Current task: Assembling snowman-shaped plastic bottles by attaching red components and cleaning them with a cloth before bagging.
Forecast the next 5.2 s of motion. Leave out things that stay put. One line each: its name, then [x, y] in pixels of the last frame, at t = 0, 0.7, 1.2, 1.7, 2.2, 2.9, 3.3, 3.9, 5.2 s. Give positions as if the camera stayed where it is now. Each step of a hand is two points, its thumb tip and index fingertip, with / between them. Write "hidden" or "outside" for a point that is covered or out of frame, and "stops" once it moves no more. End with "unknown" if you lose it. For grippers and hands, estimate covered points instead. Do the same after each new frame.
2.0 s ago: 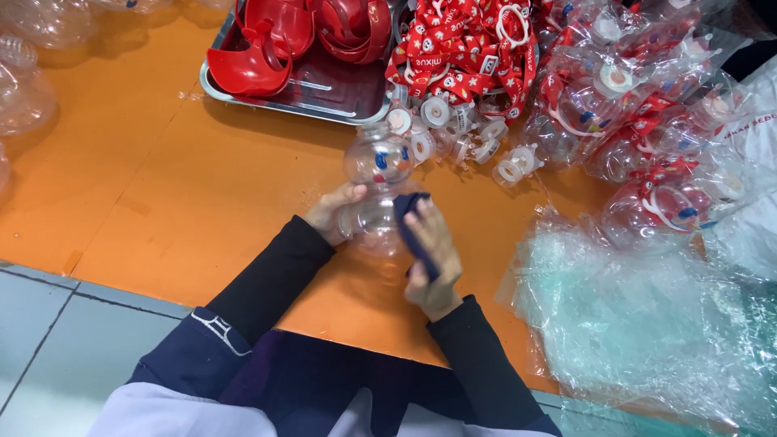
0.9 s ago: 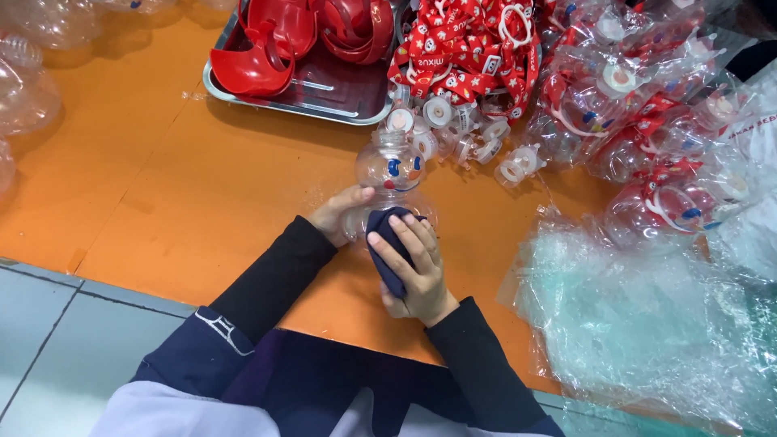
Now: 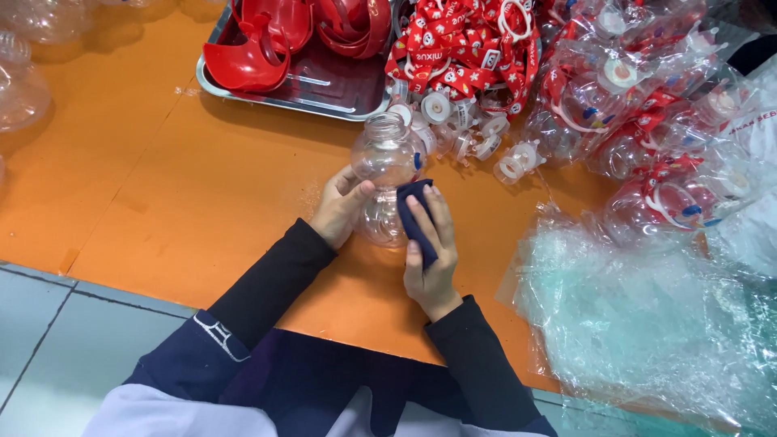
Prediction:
clear snowman-shaped plastic bottle: [388, 182] [388, 177] [381, 168] [381, 174] [390, 186] [388, 183] [394, 186] [392, 174] [378, 169]
navy blue cleaning cloth: [416, 220] [378, 228] [407, 217] [413, 215] [449, 200] [446, 201] [355, 244] [389, 220] [368, 222]
left hand: [376, 179]/[383, 168] [371, 170]/[376, 169] [350, 154]/[384, 150] [335, 142]/[385, 146] [356, 157]/[404, 171] [351, 156]/[397, 160] [372, 165]/[404, 165] [358, 152]/[409, 167] [336, 133]/[394, 151]
right hand: [414, 240]/[407, 198] [367, 252]/[357, 219] [390, 233]/[388, 206] [392, 233]/[395, 205] [447, 218]/[454, 176] [444, 222]/[457, 180] [350, 271]/[334, 239] [377, 244]/[367, 222] [365, 246]/[349, 224]

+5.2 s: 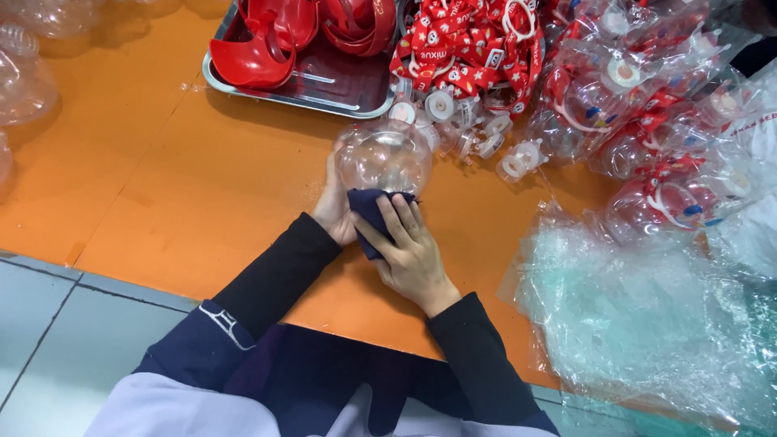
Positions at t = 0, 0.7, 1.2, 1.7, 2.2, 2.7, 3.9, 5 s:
clear snowman-shaped plastic bottle: [382, 166] [397, 183] [393, 191] [396, 192] [394, 186] [385, 170] [397, 181] [396, 193]
navy blue cleaning cloth: [371, 218] [370, 234] [444, 209] [453, 203] [447, 203] [403, 221] [417, 226] [448, 220]
left hand: [341, 130]/[398, 149] [368, 154]/[414, 179] [372, 164]/[408, 183] [378, 159]/[413, 179] [379, 175]/[409, 171] [380, 187]/[389, 160] [391, 197]/[393, 166] [378, 192]/[401, 176]
right hand: [368, 242]/[353, 221] [370, 263]/[350, 237] [439, 233]/[444, 195] [451, 222]/[454, 182] [444, 230]/[447, 188] [394, 250]/[386, 217] [398, 249]/[402, 213] [453, 225]/[447, 190]

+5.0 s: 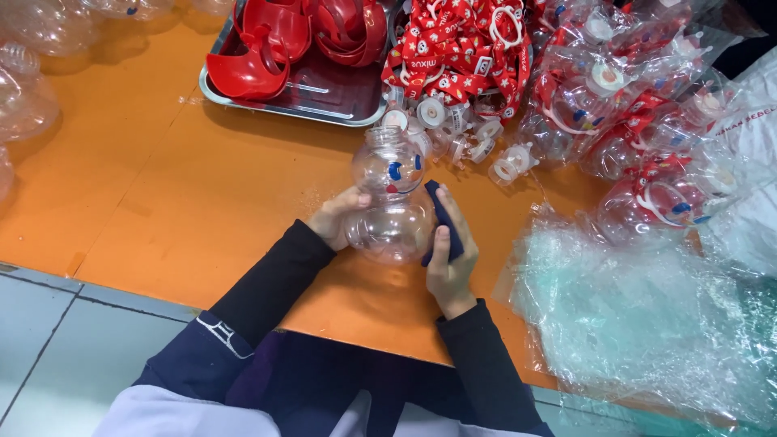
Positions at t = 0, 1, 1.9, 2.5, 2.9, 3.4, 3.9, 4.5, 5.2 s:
clear snowman-shaped plastic bottle: [390, 198] [375, 187] [389, 176] [408, 198] [399, 198] [397, 201] [400, 202] [398, 201] [394, 190]
navy blue cleaning cloth: [441, 223] [404, 239] [431, 226] [456, 228] [443, 200] [444, 197] [442, 185] [434, 183] [408, 219]
left hand: [372, 197]/[394, 182] [348, 168]/[376, 176] [357, 168]/[387, 164] [387, 222]/[389, 178] [395, 232]/[387, 165] [395, 230]/[388, 167] [406, 242]/[395, 170] [402, 236]/[393, 167] [393, 221]/[382, 158]
right hand: [445, 228]/[439, 193] [386, 259]/[389, 229] [408, 242]/[439, 202] [470, 240]/[471, 201] [432, 218]/[441, 177] [440, 216]/[442, 175] [444, 201]/[439, 160] [431, 198]/[426, 159] [407, 242]/[399, 205]

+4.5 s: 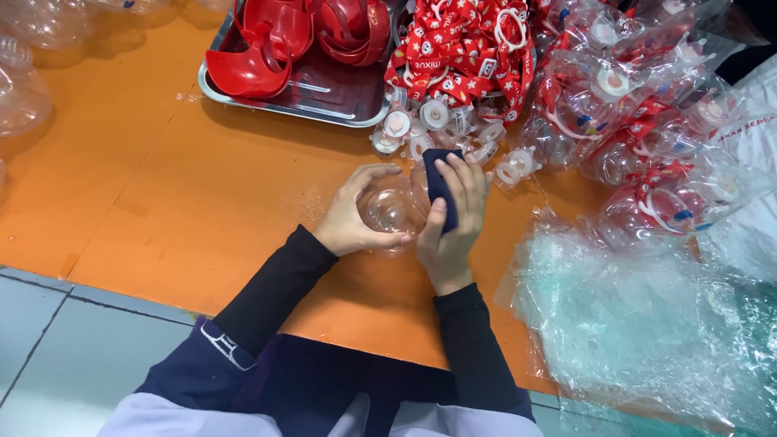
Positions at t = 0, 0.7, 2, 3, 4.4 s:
clear snowman-shaped plastic bottle: [403, 204] [399, 193] [407, 209] [393, 184] [400, 197]
navy blue cleaning cloth: [442, 187] [413, 223] [459, 205] [419, 215] [448, 205]
left hand: [407, 240]/[398, 169] [398, 225]/[387, 160] [393, 223]/[398, 177] [371, 187]/[380, 165] [374, 196]/[392, 177]
right hand: [438, 202]/[434, 163] [412, 246]/[404, 208] [463, 220]/[465, 179] [416, 232]/[412, 192] [440, 226]/[446, 180]

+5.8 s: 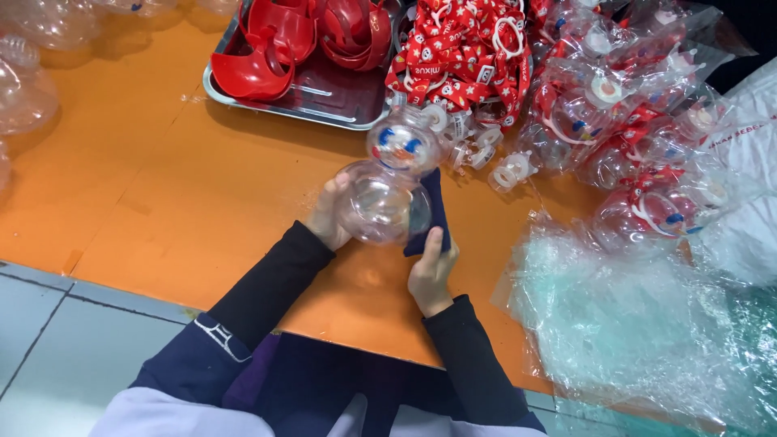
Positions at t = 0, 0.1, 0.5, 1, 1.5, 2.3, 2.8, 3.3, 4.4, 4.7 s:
clear snowman-shaped plastic bottle: [391, 181] [386, 175] [388, 174] [377, 173] [393, 187] [384, 185] [383, 187] [376, 192] [382, 199] [383, 197]
navy blue cleaning cloth: [432, 214] [424, 218] [417, 217] [405, 227] [410, 228] [408, 225] [431, 213] [404, 231] [434, 213] [415, 228]
left hand: [348, 170]/[382, 160] [335, 164]/[373, 159] [349, 178]/[369, 156] [354, 173]/[376, 155] [366, 194]/[389, 166] [367, 188]/[376, 164] [358, 177]/[380, 163] [352, 178]/[383, 171] [353, 170]/[391, 186] [354, 173]/[389, 184]
right hand: [442, 234]/[419, 230] [406, 240]/[430, 198] [388, 236]/[417, 200] [400, 242]/[395, 212] [388, 246]/[401, 211] [399, 238]/[398, 203] [437, 220]/[430, 188] [393, 252]/[394, 217] [444, 231]/[414, 225] [414, 252]/[415, 204]

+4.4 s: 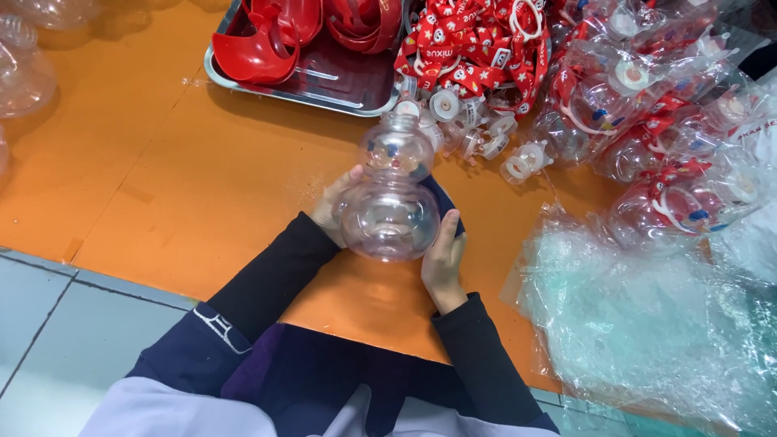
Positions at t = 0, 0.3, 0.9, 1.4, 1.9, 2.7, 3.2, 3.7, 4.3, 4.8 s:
clear snowman-shaped plastic bottle: [391, 191] [392, 188] [393, 180] [392, 167] [385, 168] [378, 162] [384, 178] [400, 187] [395, 192] [398, 203]
navy blue cleaning cloth: [444, 206] [425, 222] [445, 205] [360, 221] [414, 205] [369, 211] [431, 202] [459, 195] [402, 235] [451, 212]
left hand: [362, 160]/[401, 177] [363, 163]/[399, 175] [374, 168]/[404, 167] [360, 153]/[404, 161] [342, 143]/[408, 161] [335, 142]/[396, 148] [343, 141]/[408, 155] [389, 169]/[417, 172] [396, 200]/[407, 175] [399, 209]/[412, 183]
right hand: [454, 226]/[423, 218] [424, 247]/[426, 197] [450, 222]/[451, 181] [361, 241]/[338, 220] [389, 225]/[396, 199] [357, 231]/[344, 212] [415, 225]/[422, 187] [471, 205]/[454, 175] [397, 254]/[389, 224] [452, 207]/[434, 193]

